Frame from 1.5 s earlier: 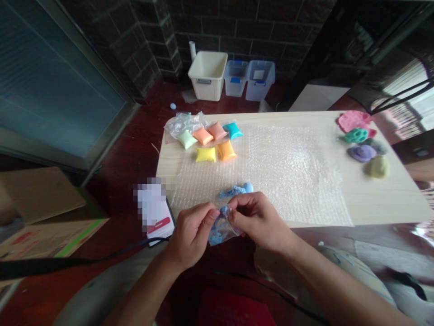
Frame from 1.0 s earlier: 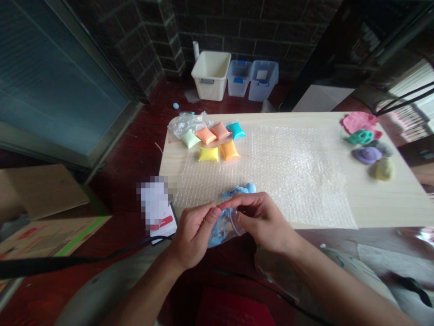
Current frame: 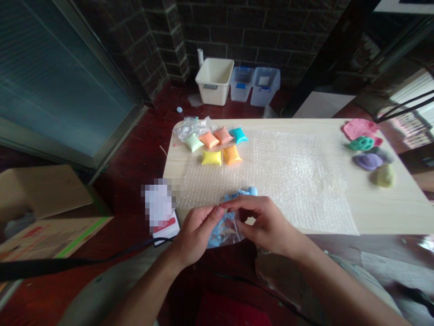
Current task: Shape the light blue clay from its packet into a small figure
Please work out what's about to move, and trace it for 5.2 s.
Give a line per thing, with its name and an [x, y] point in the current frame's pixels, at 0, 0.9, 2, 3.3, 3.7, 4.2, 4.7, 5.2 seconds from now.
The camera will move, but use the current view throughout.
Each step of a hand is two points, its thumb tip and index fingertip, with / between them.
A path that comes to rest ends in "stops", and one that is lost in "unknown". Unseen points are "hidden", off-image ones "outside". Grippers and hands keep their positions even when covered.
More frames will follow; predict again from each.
clear plastic packet with light blue clay: [224, 230] [220, 208] [217, 207] [217, 206] stops
left hand: [224, 208]/[232, 220] [218, 200]/[220, 207] [212, 203]/[215, 208] [213, 202]/[219, 201] [211, 201]/[216, 201] [211, 202]/[216, 201] [211, 202]/[217, 202] [207, 193]/[211, 198]
right hand: [233, 223]/[219, 211] [243, 208]/[239, 202] [222, 216]/[227, 215] [221, 214]/[221, 217] [221, 217]/[222, 218] [225, 216]/[221, 213] [224, 216]/[221, 210] [222, 222]/[227, 224]

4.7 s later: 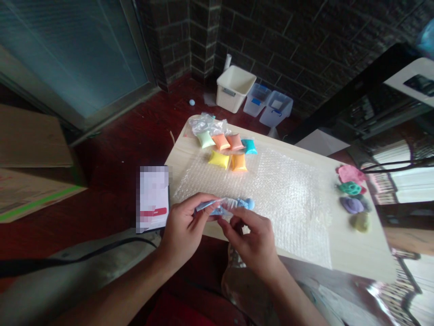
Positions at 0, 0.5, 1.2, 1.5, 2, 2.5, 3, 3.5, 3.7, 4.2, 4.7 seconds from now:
clear plastic packet with light blue clay: [217, 206] [217, 207] [217, 207] [217, 209] [216, 204] [223, 198] [222, 200] [226, 199] [227, 197] [232, 194] [232, 194]
left hand: [216, 203]/[220, 204] [215, 193]/[215, 199] [216, 195]/[212, 203] [215, 196]/[211, 206] [215, 194]/[214, 204] [227, 205]/[227, 215] [226, 207]/[224, 219] [227, 203]/[224, 220] [228, 200]/[226, 219] [232, 200]/[227, 221] [231, 196]/[232, 215]
right hand: [223, 220]/[221, 214] [220, 226]/[224, 229] [218, 225]/[219, 232] [214, 228]/[221, 234] [218, 223]/[220, 230] [225, 218]/[231, 227] [219, 221]/[225, 228] [224, 223]/[232, 229] [225, 221]/[233, 226] [228, 216]/[234, 224] [232, 217]/[235, 221]

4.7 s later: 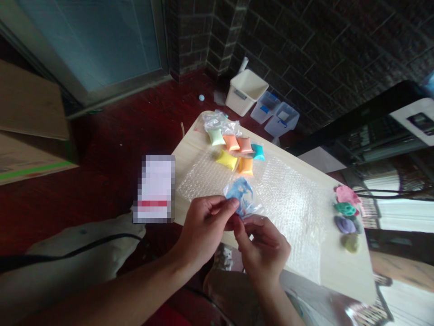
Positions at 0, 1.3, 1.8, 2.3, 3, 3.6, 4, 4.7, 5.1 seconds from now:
left hand: [242, 199]/[240, 219] [248, 207]/[240, 225] [247, 204]/[241, 221] [249, 207]/[238, 227] [245, 202]/[233, 223] [248, 205]/[242, 222] [248, 207]/[242, 224] [247, 205]/[245, 221] [248, 203]/[242, 219]
right hand: [237, 221]/[239, 225] [238, 223]/[244, 231] [239, 222]/[245, 226] [240, 223]/[245, 230] [238, 223]/[246, 225] [240, 224]/[247, 232] [242, 223]/[247, 230] [242, 223]/[247, 227] [243, 223]/[244, 222]

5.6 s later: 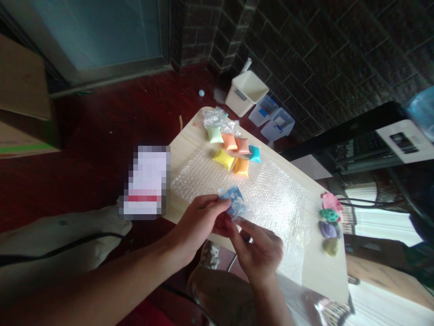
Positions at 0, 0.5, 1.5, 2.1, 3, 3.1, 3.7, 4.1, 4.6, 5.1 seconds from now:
clear plastic packet with light blue clay: [233, 203] [242, 222] [241, 218] [243, 221] [243, 215] [244, 218] [246, 222] [241, 221] [240, 221] [238, 230]
left hand: [235, 200]/[234, 212] [247, 212]/[239, 228] [250, 214]/[244, 231] [247, 205]/[247, 223] [237, 215]/[235, 226] [238, 217]/[235, 228] [250, 227]/[249, 221] [250, 236]/[250, 220] [250, 236]/[248, 220] [249, 228]/[246, 229]
right hand: [230, 225]/[232, 223] [264, 214]/[260, 219] [238, 222]/[240, 212] [249, 220]/[244, 219] [250, 220]/[254, 219] [254, 218]/[255, 217] [242, 229]/[251, 228] [243, 234]/[250, 229] [251, 234]/[252, 231] [250, 231]/[250, 230]

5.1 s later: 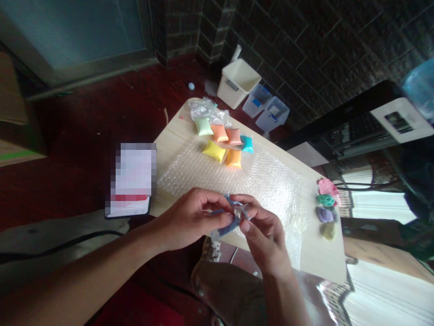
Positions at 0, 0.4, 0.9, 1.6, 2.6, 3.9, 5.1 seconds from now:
clear plastic packet with light blue clay: [229, 222] [220, 236] [230, 254] [231, 265] [228, 260] [241, 247] [231, 252]
left hand: [239, 220]/[238, 220] [231, 226]/[241, 208] [234, 239]/[229, 236] [238, 253]/[231, 252] [231, 251]/[228, 243] [234, 260]/[234, 239] [236, 256]/[231, 247]
right hand: [241, 222]/[241, 222] [237, 231]/[232, 233] [238, 235]/[234, 236] [234, 262]/[239, 244] [236, 258]/[246, 240] [238, 241]/[242, 231] [236, 253]/[238, 242]

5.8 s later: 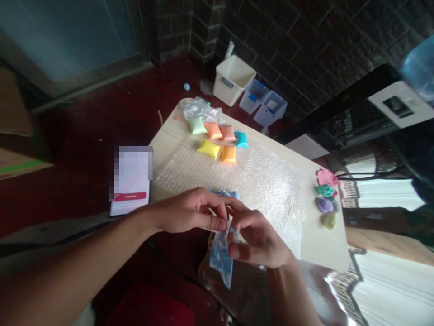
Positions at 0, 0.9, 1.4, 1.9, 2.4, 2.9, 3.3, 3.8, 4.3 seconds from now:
clear plastic packet with light blue clay: [222, 255] [222, 250] [216, 248] [212, 233] [214, 234] [211, 235] [225, 204] [228, 204] [222, 206]
left hand: [230, 232]/[225, 233] [223, 258]/[229, 236] [228, 230]/[227, 221] [233, 215]/[229, 216] [236, 210]/[227, 215] [236, 209]/[231, 217] [230, 214]/[234, 198] [225, 199]/[238, 196] [228, 210]/[243, 194]
right hand: [229, 258]/[233, 240] [226, 244]/[230, 231] [226, 246]/[226, 220] [223, 239]/[223, 237] [218, 240]/[219, 237] [216, 245]/[209, 231] [226, 218]/[222, 223] [222, 222]/[218, 234] [218, 230]/[221, 218]

